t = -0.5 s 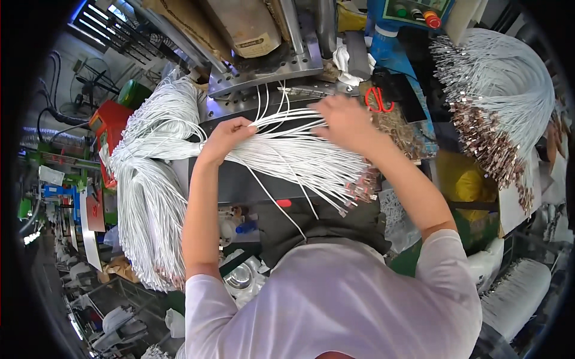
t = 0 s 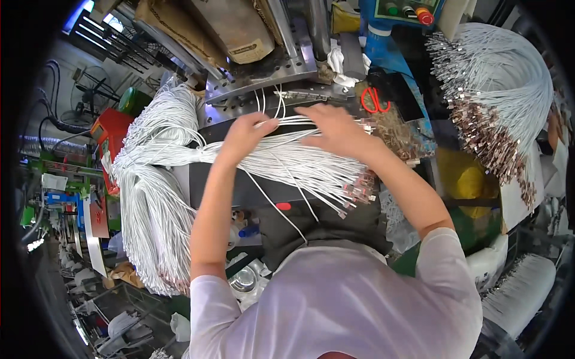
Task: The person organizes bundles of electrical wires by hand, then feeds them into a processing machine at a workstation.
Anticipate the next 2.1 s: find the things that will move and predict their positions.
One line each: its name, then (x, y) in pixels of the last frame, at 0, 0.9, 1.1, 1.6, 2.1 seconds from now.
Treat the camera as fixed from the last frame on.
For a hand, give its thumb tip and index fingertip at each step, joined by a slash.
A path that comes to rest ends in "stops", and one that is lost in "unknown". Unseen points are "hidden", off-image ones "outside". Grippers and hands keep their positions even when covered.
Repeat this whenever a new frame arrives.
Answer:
small bunch of white cables: (268, 124) (292, 143) (292, 147) (295, 153) (297, 155)
left hand: (274, 122)/(269, 128) (300, 103)/(308, 110) (302, 109)/(307, 114) (315, 123)/(313, 127) (317, 125)/(315, 130)
right hand: (314, 123)/(306, 106) (324, 129)/(329, 128) (328, 108)/(325, 93) (323, 106)/(320, 113) (321, 113)/(317, 108)

